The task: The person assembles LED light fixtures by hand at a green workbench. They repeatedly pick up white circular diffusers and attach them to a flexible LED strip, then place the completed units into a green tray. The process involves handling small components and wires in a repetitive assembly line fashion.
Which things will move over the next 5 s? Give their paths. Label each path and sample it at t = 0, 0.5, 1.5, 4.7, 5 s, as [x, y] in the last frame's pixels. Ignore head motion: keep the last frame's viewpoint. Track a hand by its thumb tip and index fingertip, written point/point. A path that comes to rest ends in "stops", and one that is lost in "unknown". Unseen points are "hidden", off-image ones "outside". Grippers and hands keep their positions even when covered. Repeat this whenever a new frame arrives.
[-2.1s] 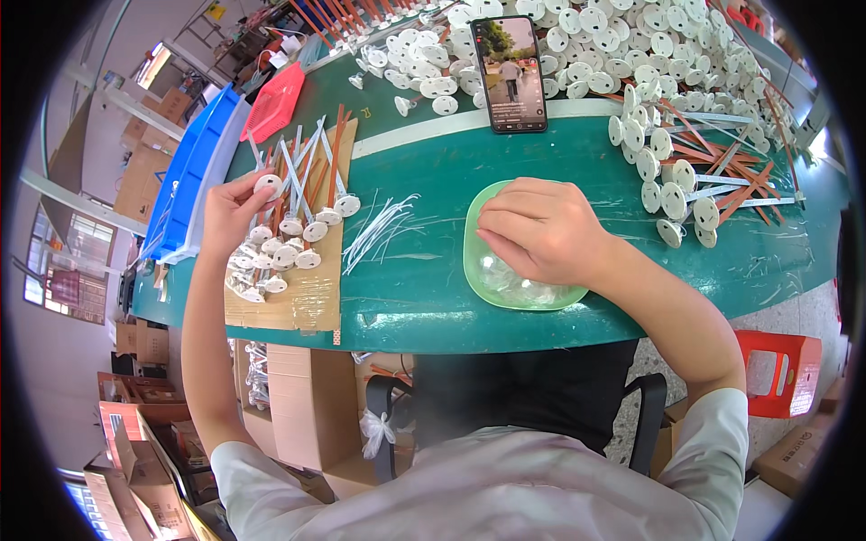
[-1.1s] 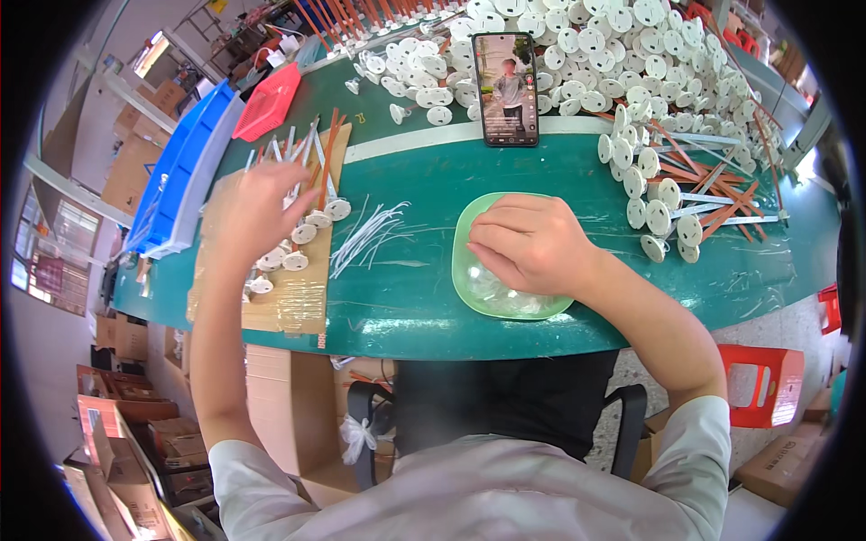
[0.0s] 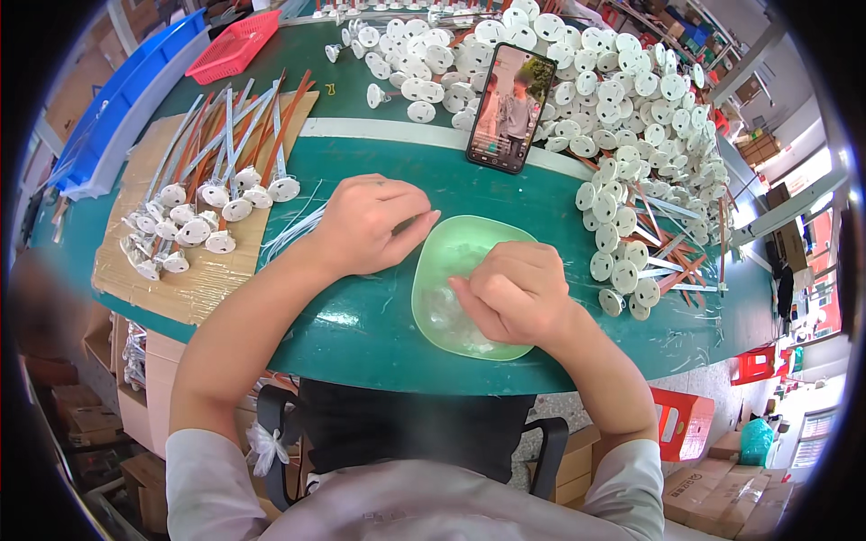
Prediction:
right hand: [460, 275]/[489, 293] [467, 268]/[493, 283] [459, 275]/[469, 277] [445, 312]/[495, 311] [444, 312]/[494, 310]

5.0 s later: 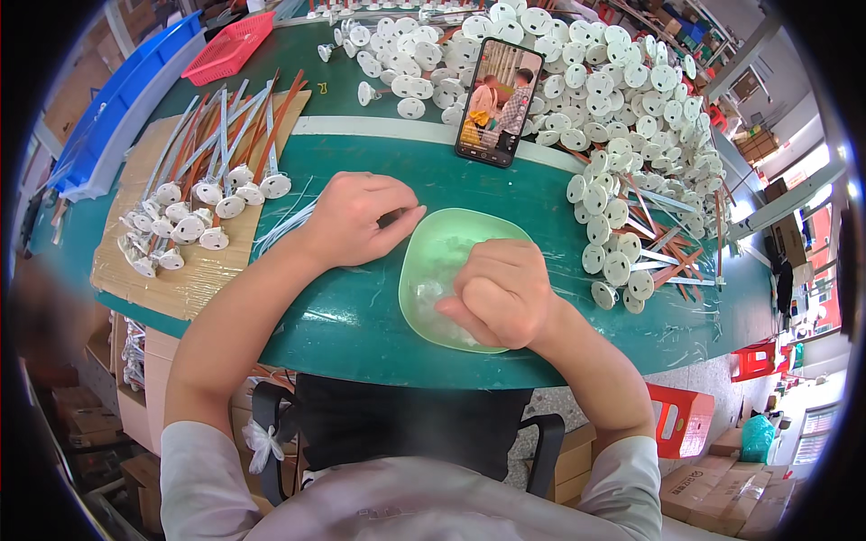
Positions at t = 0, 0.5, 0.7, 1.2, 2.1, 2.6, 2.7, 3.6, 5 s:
LED strip with white round base: [641, 284] [641, 284] [641, 284] [634, 309] [625, 336] [670, 345] [664, 337] [449, 232] [443, 226]
right hand: [432, 304]/[482, 301] [429, 304]/[479, 305] [426, 305]/[480, 306] [592, 243]/[616, 239] [623, 337]/[640, 316] [664, 330]/[675, 331] [656, 316]/[674, 321] [450, 253]/[460, 221] [452, 245]/[461, 223]

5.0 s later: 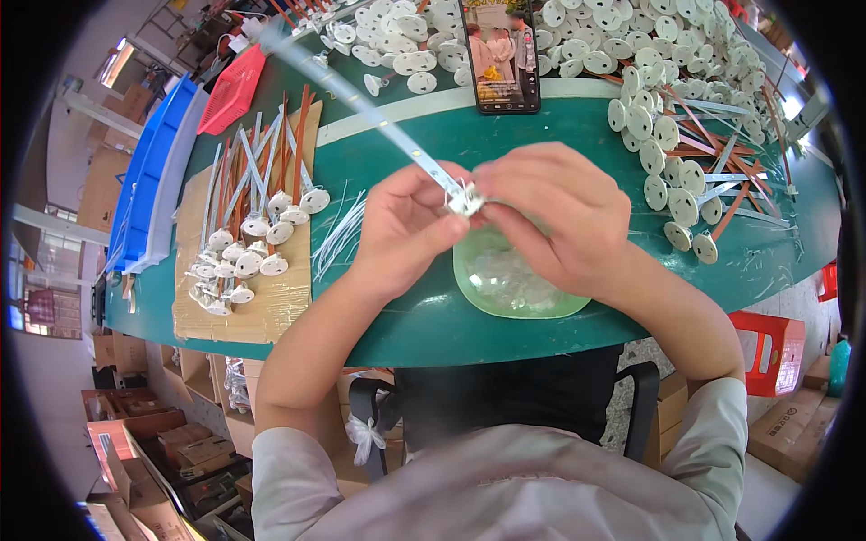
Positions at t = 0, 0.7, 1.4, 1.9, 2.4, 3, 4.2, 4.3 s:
LED strip with white round base: [465, 202] [454, 191] [470, 207] [488, 236] [481, 227] [480, 229] [457, 208] [460, 209]
left hand: [457, 222]/[459, 166] [464, 215]/[446, 154] [479, 239]/[478, 182] [489, 269]/[496, 210] [493, 259]/[493, 209] [492, 254]/[488, 212] [463, 259]/[458, 166] [464, 257]/[459, 165]
right hand: [489, 215]/[489, 191] [504, 252]/[499, 243] [503, 182]/[506, 183] [501, 192]/[507, 188] [502, 189]/[499, 181] [514, 198]/[508, 193] [497, 223]/[496, 212] [497, 225]/[495, 213]

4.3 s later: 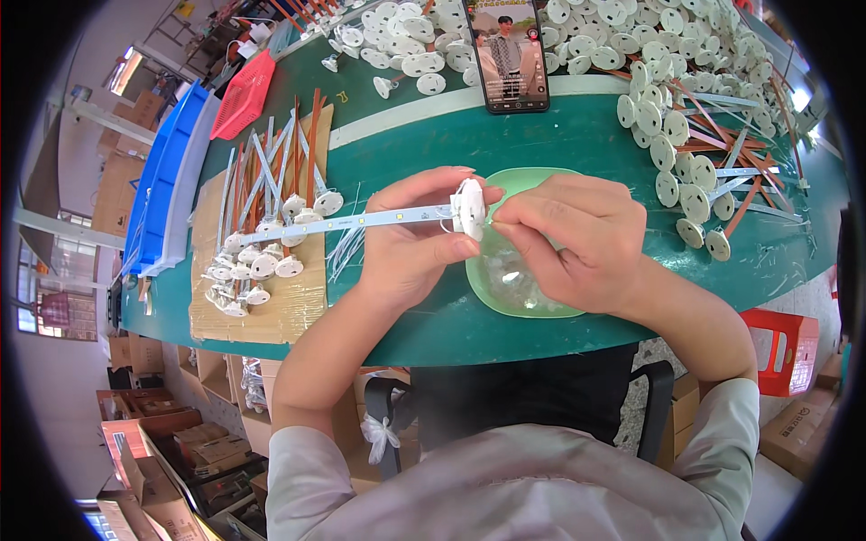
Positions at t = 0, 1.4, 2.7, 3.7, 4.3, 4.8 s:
LED strip with white round base: [470, 210] [490, 184] [251, 216] stops
LED strip with white round base: [717, 245] [717, 245] [717, 245] [633, 310] [495, 216] [488, 244]
left hand: [475, 257]/[468, 166] [479, 211]/[476, 143] [471, 170]/[463, 172] [472, 198]/[468, 197] [484, 241]/[482, 182] [492, 271]/[471, 211]
right hand: [507, 225]/[505, 213] [499, 219]/[500, 204] [600, 414]/[595, 405] [617, 299]/[649, 334] [500, 233]/[510, 196] [511, 246]/[504, 226]

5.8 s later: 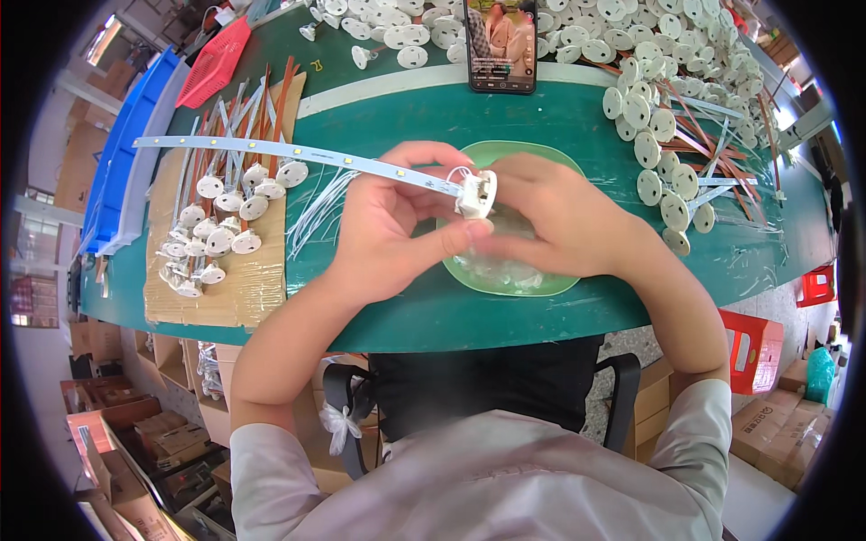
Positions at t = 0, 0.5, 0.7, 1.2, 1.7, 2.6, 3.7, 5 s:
LED strip with white round base: [476, 193] [481, 208] [476, 199] [469, 190] [488, 221] [483, 215] stops
left hand: [475, 229]/[463, 157] [484, 245]/[471, 175] [480, 232]/[464, 169] [471, 225]/[456, 162] [483, 263]/[490, 181] [479, 259]/[487, 183] [474, 256]/[481, 185] [475, 250]/[478, 169]
right hand: [486, 239]/[478, 190] [512, 239]/[501, 223] [511, 246]/[497, 232] [508, 193]/[510, 189] [509, 166]/[507, 165] [505, 174]/[501, 169] [507, 179]/[506, 178] [514, 171]/[513, 165]

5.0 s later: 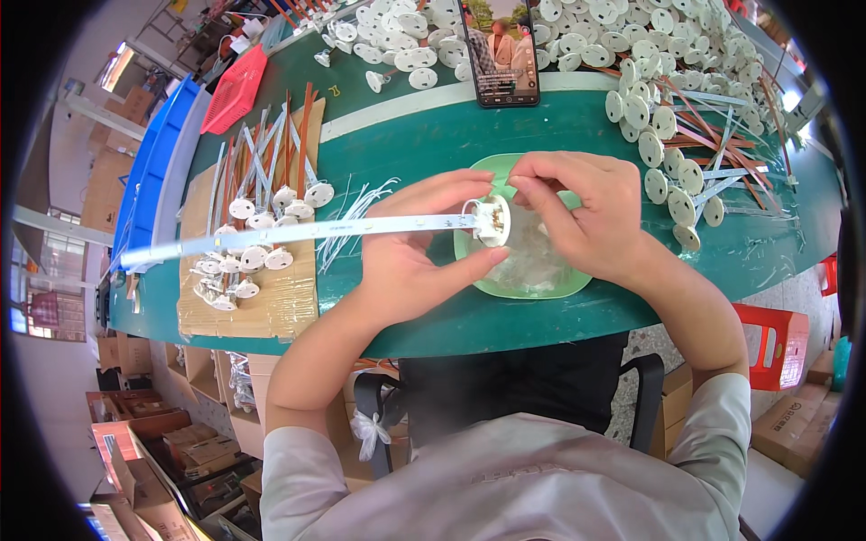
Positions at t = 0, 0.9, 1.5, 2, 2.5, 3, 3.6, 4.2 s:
LED strip with white round base: [491, 220] [468, 211] [482, 218] [485, 223] [291, 148] [272, 173] [251, 204] [251, 204]
left hand: [491, 257]/[487, 183] [478, 267]/[456, 177] [491, 272]/[475, 194] [482, 270]/[482, 203] [284, 156]/[286, 120] [276, 152]/[265, 151] [458, 180]/[460, 157] [486, 198]/[493, 171]
right hand: [521, 182]/[519, 176] [508, 227]/[506, 219] [506, 235]/[499, 222] [501, 251]/[494, 234] [498, 230]/[502, 223] [492, 247]/[497, 240] [495, 254]/[502, 246] [729, 231]/[738, 223]

